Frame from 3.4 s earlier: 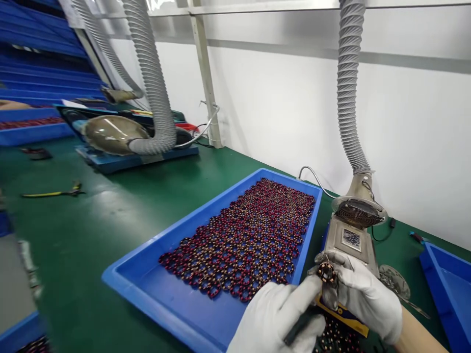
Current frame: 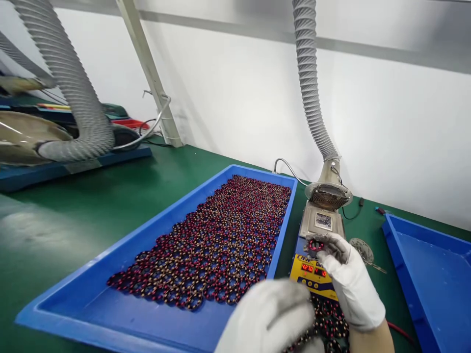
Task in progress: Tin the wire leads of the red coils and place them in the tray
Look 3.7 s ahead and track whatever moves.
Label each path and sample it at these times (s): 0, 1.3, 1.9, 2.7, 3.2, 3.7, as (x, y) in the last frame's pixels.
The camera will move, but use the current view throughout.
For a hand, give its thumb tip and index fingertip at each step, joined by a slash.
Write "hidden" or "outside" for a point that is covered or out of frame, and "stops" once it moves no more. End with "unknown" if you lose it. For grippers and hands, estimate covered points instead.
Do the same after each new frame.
red wire-wound ring coil: (315, 247) (296, 255) (287, 253) (282, 255) (287, 255) (288, 256)
left hand: (311, 331)/(314, 303) (286, 254)/(298, 247) (274, 247)/(283, 250) (272, 248)/(280, 247) (291, 266)/(296, 248) (272, 270)/(281, 249)
right hand: (317, 251)/(318, 236) (315, 240)/(313, 233) (286, 262)/(287, 245) (289, 255)/(286, 243) (296, 253)/(286, 243) (297, 256)/(289, 242)

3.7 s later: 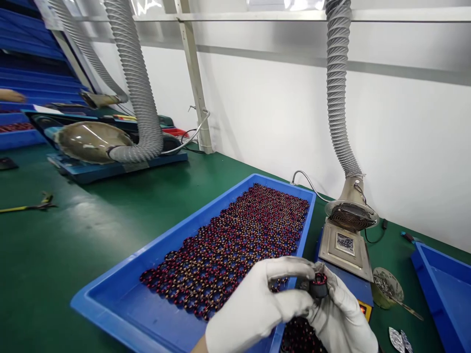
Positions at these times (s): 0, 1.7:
left hand: (301, 298)/(312, 276) (306, 269)/(305, 248)
right hand: (329, 287)/(318, 267) (306, 298)/(318, 301)

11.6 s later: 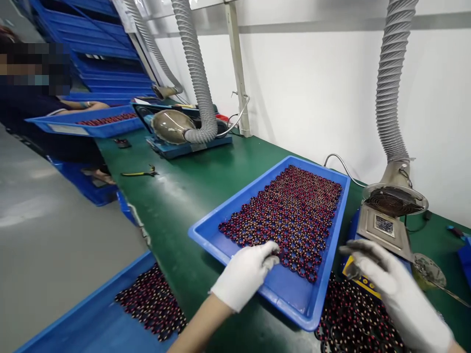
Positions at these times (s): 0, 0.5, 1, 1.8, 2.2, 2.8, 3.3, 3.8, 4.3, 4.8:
red wire-wound ring coil: hidden hidden hidden (400, 250) (399, 256) (387, 248) (372, 245) (378, 247) (379, 247) (378, 253)
left hand: (275, 260)/(282, 261) (278, 264)/(278, 262) (334, 334)/(325, 326) (392, 256)/(392, 223) (397, 261)/(407, 249) (386, 250)/(397, 241) (376, 247)/(386, 236) (367, 258)/(384, 234) (361, 241)/(368, 230) (367, 246)/(371, 231)

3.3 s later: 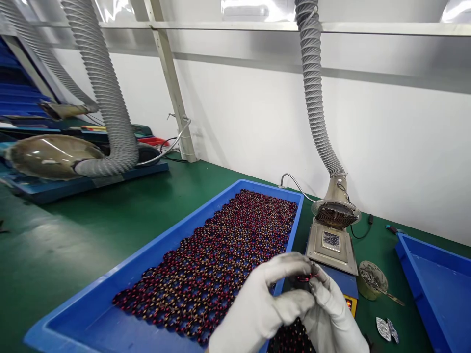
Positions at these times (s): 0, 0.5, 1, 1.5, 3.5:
red wire-wound ring coil: (303, 281) (307, 283) (305, 286) (308, 292) (297, 296)
left hand: (302, 286)/(310, 270) (300, 300)/(310, 266) (285, 284)/(291, 268) (289, 290)/(292, 270) (272, 258)/(267, 241)
right hand: (305, 284)/(302, 271) (320, 282)/(306, 271) (316, 288)/(306, 275) (318, 296)/(308, 278) (291, 302)/(300, 309)

